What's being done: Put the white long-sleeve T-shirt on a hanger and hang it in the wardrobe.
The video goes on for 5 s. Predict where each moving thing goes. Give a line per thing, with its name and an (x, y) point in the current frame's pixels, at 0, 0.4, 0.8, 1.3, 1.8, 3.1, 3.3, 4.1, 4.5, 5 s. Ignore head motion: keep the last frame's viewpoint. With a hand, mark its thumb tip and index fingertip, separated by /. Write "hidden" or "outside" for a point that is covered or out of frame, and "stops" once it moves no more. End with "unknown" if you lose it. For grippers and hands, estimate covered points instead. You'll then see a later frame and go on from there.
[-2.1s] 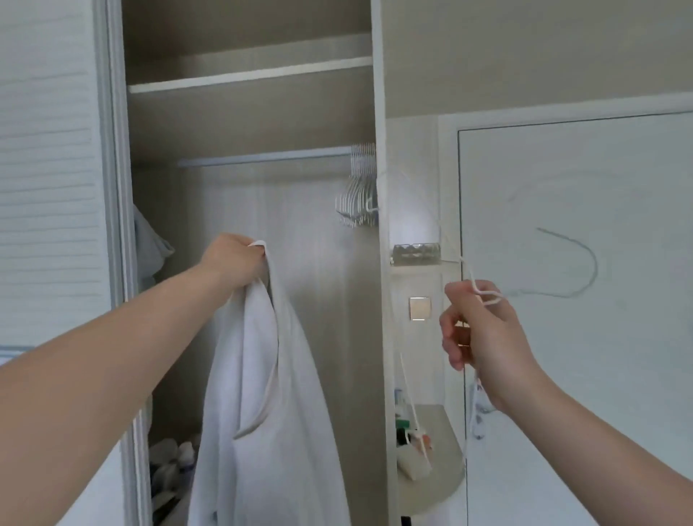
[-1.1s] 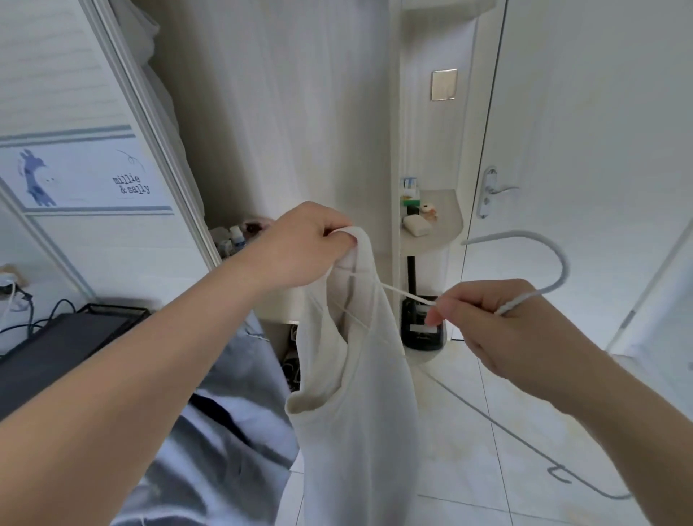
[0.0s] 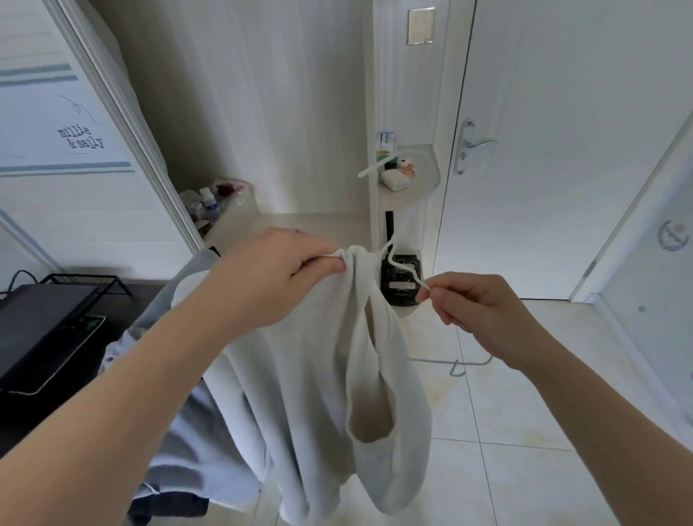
white long-sleeve T-shirt: (314, 380) (330, 391) (355, 407) (360, 417) (353, 435) (376, 437) (387, 439) (374, 404) (375, 399) (376, 423)
white wire hanger: (388, 277) (376, 267) (378, 279) (386, 288) (379, 296) (386, 307) (392, 325) (432, 307) (442, 304) (444, 324)
left hand: (345, 253)/(313, 280) (353, 273)/(328, 298) (361, 292)/(340, 321) (373, 307)/(353, 334) (361, 312)/(345, 341) (360, 344)/(349, 367) (353, 350)/(359, 354) (303, 320)/(300, 323) (284, 349)/(275, 352) (262, 338)/(267, 336)
right hand: (430, 290)/(416, 299) (435, 313)/(427, 294) (382, 355)/(386, 349) (398, 346)/(399, 334) (386, 367)/(397, 386) (391, 319)/(394, 333) (390, 350)/(391, 344) (413, 302)/(437, 326) (427, 301)/(450, 323) (422, 330)/(443, 352)

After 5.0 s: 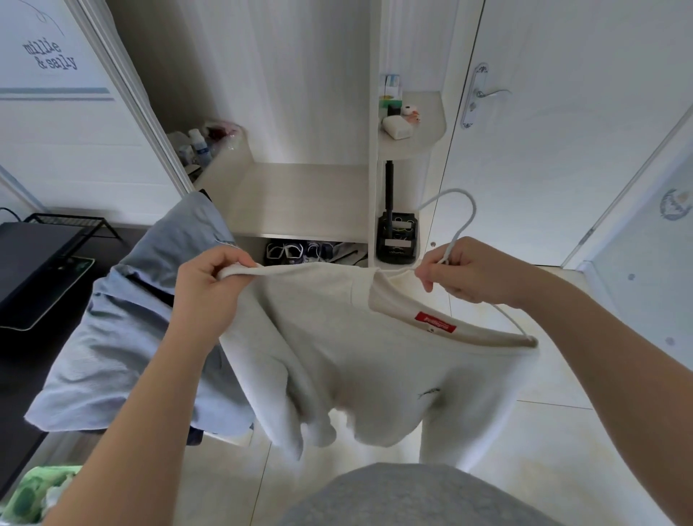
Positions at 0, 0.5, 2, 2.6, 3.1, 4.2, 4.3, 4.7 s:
white long-sleeve T-shirt: (363, 358) (358, 359) (311, 363) (288, 347) (307, 342) (331, 327) (342, 326) (356, 323)
white wire hanger: (439, 266) (425, 259) (388, 237) (345, 180) (317, 196) (362, 216) (379, 202) (359, 223)
left hand: (251, 274)/(256, 270) (238, 297)/(231, 296) (287, 267)/(295, 267) (275, 237)/(277, 245) (239, 241)/(247, 242) (271, 236)/(276, 235) (292, 226)/(294, 224) (290, 244)/(297, 242)
right hand: (415, 271)/(434, 294) (401, 258)/(414, 284) (392, 273)/(389, 258) (316, 330)/(324, 291) (411, 300)/(415, 303) (424, 206)/(428, 213) (392, 204)/(399, 217) (406, 157)/(397, 173)

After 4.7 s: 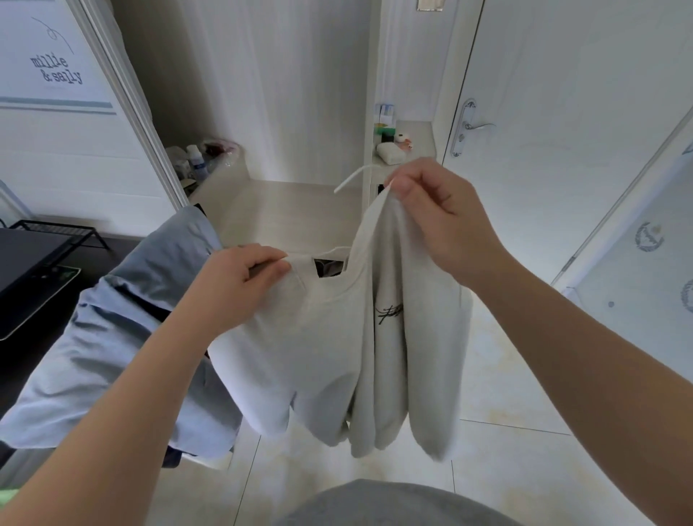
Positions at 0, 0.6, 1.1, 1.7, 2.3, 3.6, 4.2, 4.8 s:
white long-sleeve T-shirt: (346, 342) (342, 358) (337, 359) (341, 368) (347, 376) (340, 336) (349, 362) (388, 339)
white wire hanger: (352, 244) (390, 234) (405, 238) (406, 246) (387, 255) (335, 197) (375, 226) (403, 220)
left hand: (285, 262)/(291, 260) (238, 257)/(250, 256) (238, 249)/(248, 247) (239, 274)/(237, 266) (258, 277)/(268, 280) (199, 241)/(210, 249) (243, 256)/(256, 247) (274, 258)/(270, 228)
right hand: (398, 185)/(390, 199) (386, 225)/(389, 253) (398, 234)/(404, 263) (400, 243)/(407, 271) (382, 249)/(388, 277) (456, 241)/(463, 225) (451, 265)/(451, 274) (469, 269)/(466, 273)

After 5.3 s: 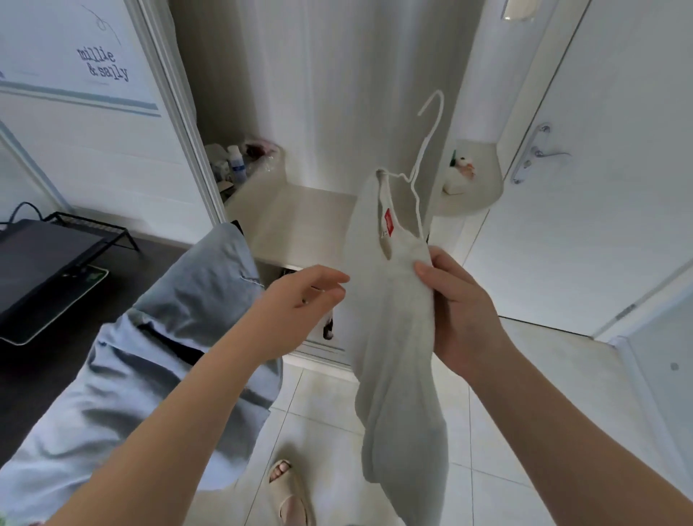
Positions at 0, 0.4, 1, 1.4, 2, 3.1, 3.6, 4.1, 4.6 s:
white long-sleeve T-shirt: (392, 342) (313, 231) outside outside outside outside outside outside outside
white wire hanger: (412, 182) outside outside outside outside outside outside outside outside
left hand: (337, 288)/(350, 278) (284, 128)/(289, 133) outside outside outside outside outside outside outside
right hand: (408, 269)/(399, 254) (311, 39)/(312, 44) outside outside outside outside outside outside outside

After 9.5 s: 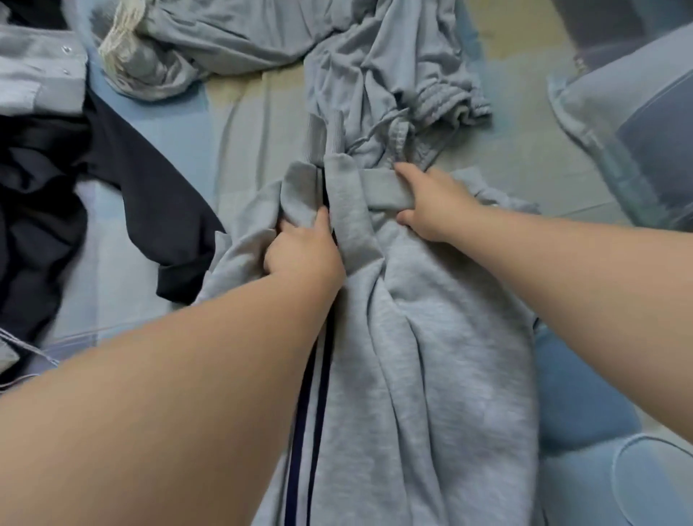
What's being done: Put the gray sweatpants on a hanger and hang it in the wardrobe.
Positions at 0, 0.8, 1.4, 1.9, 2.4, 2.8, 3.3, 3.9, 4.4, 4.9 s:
gray sweatpants with navy stripes: (406, 358) (384, 383) hidden hidden hidden hidden hidden hidden hidden hidden
left hand: (328, 257)/(326, 205) (323, 309)/(328, 247) (348, 369)/(339, 342) unknown
right hand: (395, 213)/(396, 164) (383, 218)/(390, 166) (420, 349)/(455, 340) unknown

